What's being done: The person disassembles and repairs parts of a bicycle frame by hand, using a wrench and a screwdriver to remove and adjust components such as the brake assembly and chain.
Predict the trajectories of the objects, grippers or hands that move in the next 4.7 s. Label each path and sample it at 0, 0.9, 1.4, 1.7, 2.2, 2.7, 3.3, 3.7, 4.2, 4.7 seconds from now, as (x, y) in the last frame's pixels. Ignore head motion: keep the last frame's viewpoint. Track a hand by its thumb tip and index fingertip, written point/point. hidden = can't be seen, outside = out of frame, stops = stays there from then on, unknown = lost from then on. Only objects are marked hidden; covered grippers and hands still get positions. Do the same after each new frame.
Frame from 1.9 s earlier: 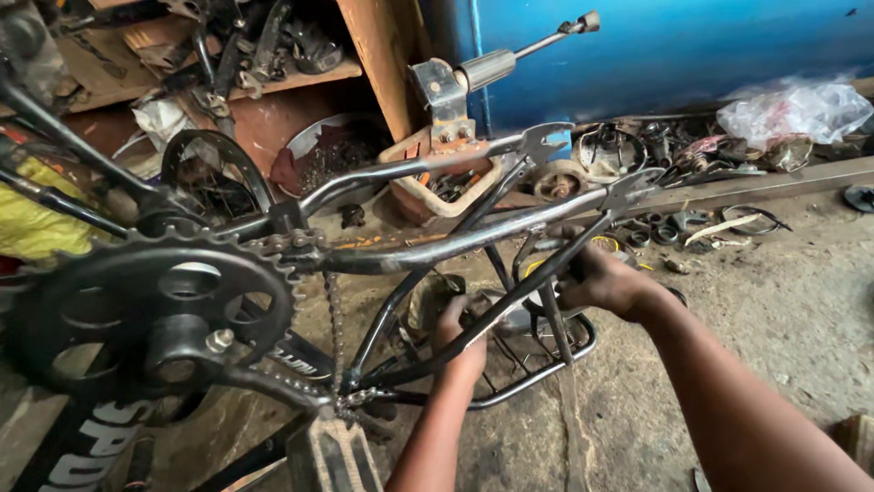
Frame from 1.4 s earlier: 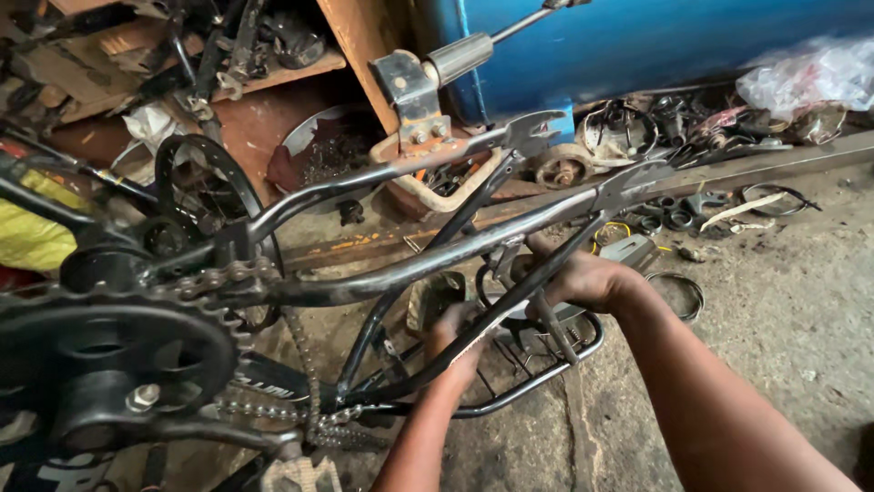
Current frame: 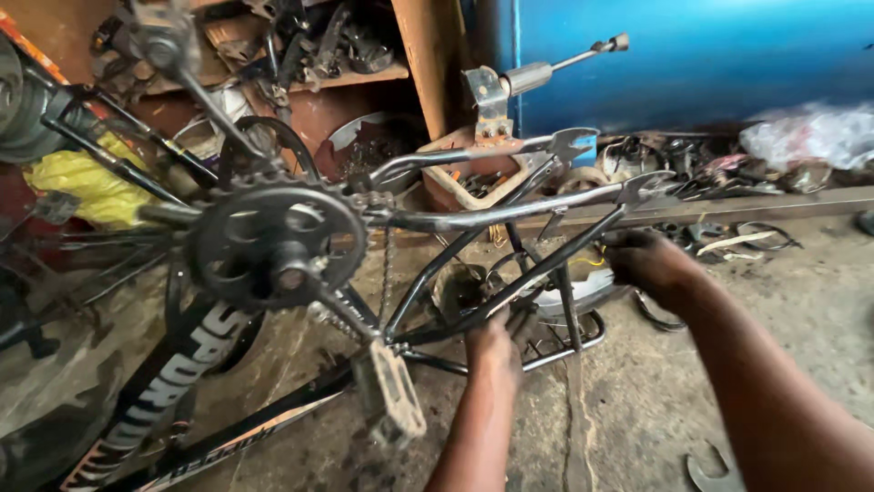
left hand: (504, 304)/(503, 292) (458, 344)/(443, 326) (433, 341)/(446, 327) (444, 337)/(451, 323) (476, 343)/(469, 326) (474, 326)/(468, 308) (477, 324)/(474, 309) (474, 337)/(468, 322) (437, 339)/(438, 326) (451, 345)/(439, 329)
right hand: (606, 253)/(601, 244) (465, 287)/(465, 281) (454, 276)/(453, 273) (462, 279)/(464, 275) (474, 274)/(473, 263) (451, 290)/(446, 285) (458, 288)/(463, 296) (455, 260)/(464, 262) (447, 252)/(463, 262) (440, 282)/(436, 268)

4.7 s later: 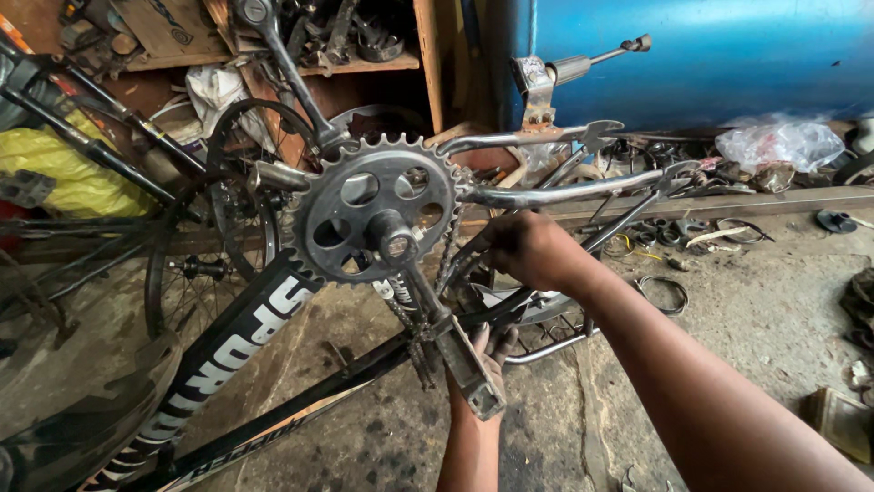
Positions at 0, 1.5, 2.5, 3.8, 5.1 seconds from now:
left hand: (482, 329)/(466, 314) (470, 330)/(470, 316) (460, 328)/(467, 313) stops
right hand: (490, 260)/(483, 247) (464, 306)/(469, 291) (470, 309)/(483, 295) (457, 304)/(464, 296) (473, 284)/(479, 281)

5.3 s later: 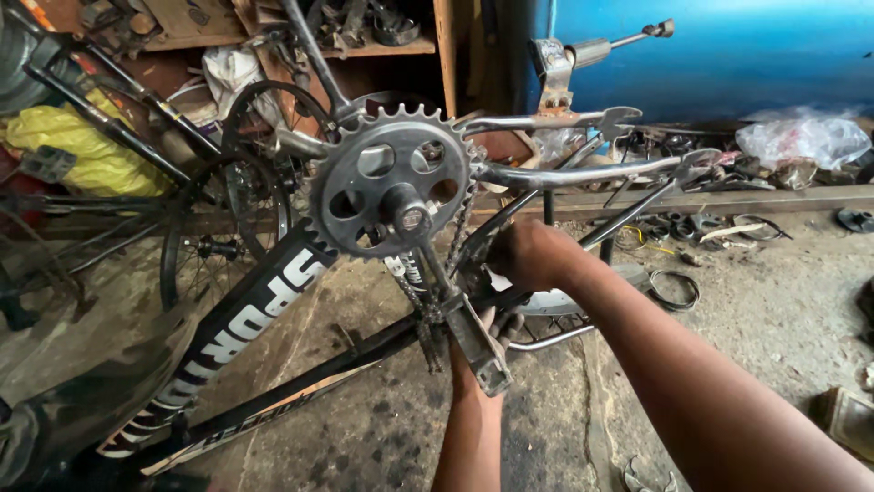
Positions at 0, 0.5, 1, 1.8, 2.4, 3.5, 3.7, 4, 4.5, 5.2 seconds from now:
round black tin with grey lid: hidden hidden hidden hidden hidden outside outside outside outside (824, 318)
red-handled slip-joint pliers: (642, 477) (642, 477) (642, 477) (642, 477) (642, 477) (642, 477) outside (661, 472) (665, 408) (661, 387)
green-handled screwdriver: hidden hidden hidden hidden hidden outside outside outside (741, 478) (741, 478)
long silver combination wrench: hidden hidden hidden hidden hidden outside outside outside (729, 491) (729, 491)
left hand: (488, 308)/(477, 295) (496, 303)/(491, 290) (497, 302)/(483, 286) (450, 302)/(462, 296) (453, 298)/(468, 297) outside/(806, 473) outside outside (713, 445)/(711, 401) (554, 326)/(544, 327)
right hand: (489, 264)/(500, 262) (474, 272)/(468, 259) (478, 278)/(472, 271) (501, 241)/(484, 231) (473, 285)/(486, 281) outside outside outside outside (707, 271)/(716, 260)

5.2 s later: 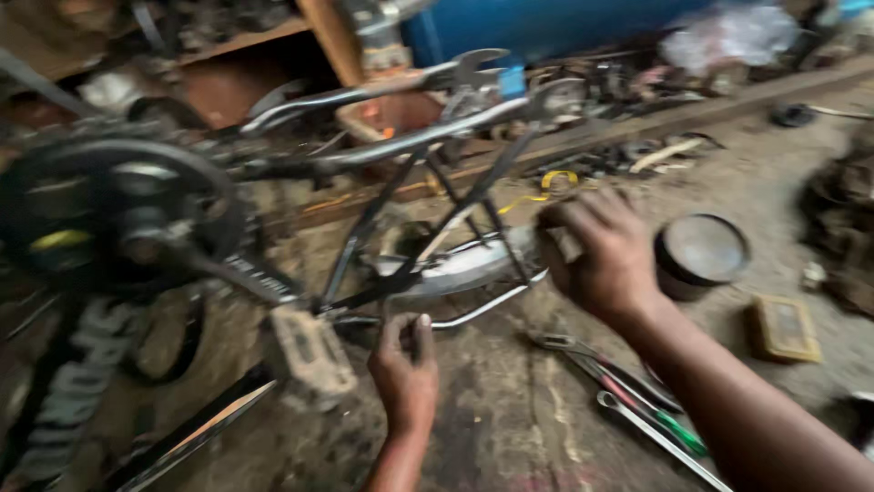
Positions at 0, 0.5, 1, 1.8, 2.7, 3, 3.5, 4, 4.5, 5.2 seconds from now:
left hand: (424, 320)/(418, 321) (372, 322)/(330, 310) (322, 419)/(322, 385) (235, 344)/(230, 304) unknown
right hand: (549, 236)/(551, 224) (346, 264)/(355, 261) (354, 272)/(366, 264) (372, 273)/(383, 259) (448, 349)/(496, 290) unknown

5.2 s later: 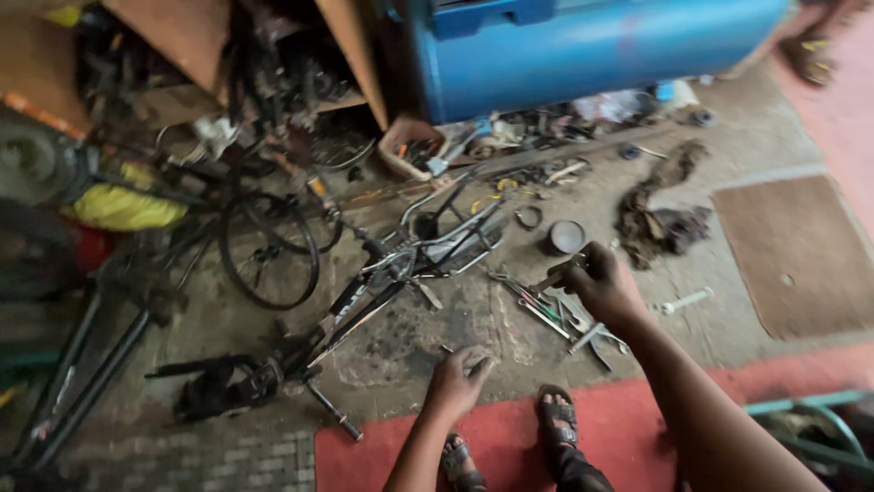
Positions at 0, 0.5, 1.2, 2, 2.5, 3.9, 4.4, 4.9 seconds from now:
small silver open-end wrench: (553, 279) (471, 269) (436, 264) (424, 273) (424, 281) (426, 270) (422, 274) (419, 278)
left hand: (490, 361)/(479, 349) (468, 334)/(457, 321) (434, 277)/(422, 275) (442, 277)/(444, 272) (435, 280)/(442, 273) (418, 284)/(426, 291) (430, 278)/(432, 277) (437, 279)/(437, 274)
right hand: (568, 268)/(571, 267) (471, 274)/(474, 278) (449, 266)/(444, 263) (432, 277)/(432, 275) (427, 295)/(429, 300) (435, 282)/(432, 274) (429, 279)/(432, 276) (427, 286)/(428, 288)

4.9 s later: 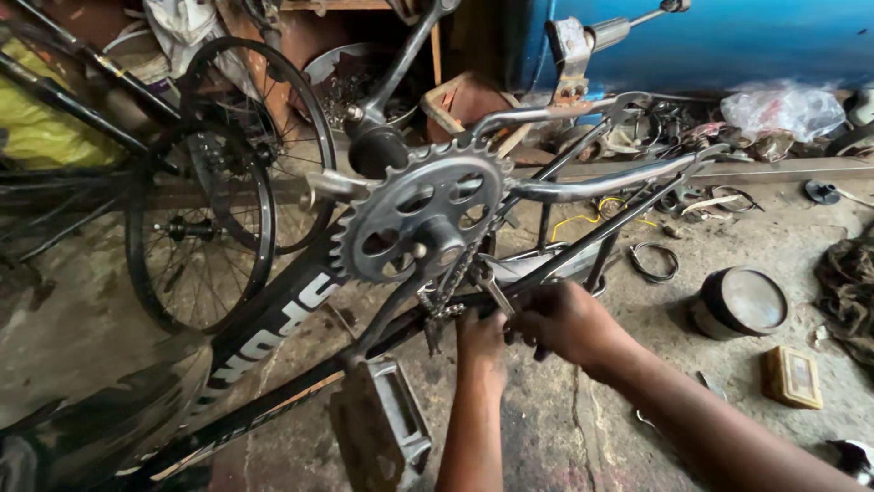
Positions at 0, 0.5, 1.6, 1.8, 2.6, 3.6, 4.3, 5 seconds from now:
small silver open-end wrench: (498, 295) (484, 295) (470, 295) (483, 292) (487, 284) (481, 287) (485, 284) (491, 285)
left hand: (508, 310)/(504, 300) (501, 313)/(492, 303) (484, 321)/(494, 312) (496, 296)/(500, 298) (498, 307)/(492, 295) (495, 302)/(501, 301) (492, 299)/(499, 292) (509, 302)/(506, 293)
right hand: (512, 318)/(510, 323) (497, 311)/(494, 318) (471, 317)/(469, 327) (498, 305)/(501, 319) (503, 297)/(505, 310) (494, 306)/(491, 321) (502, 299)/(504, 313) (506, 295)/(512, 310)

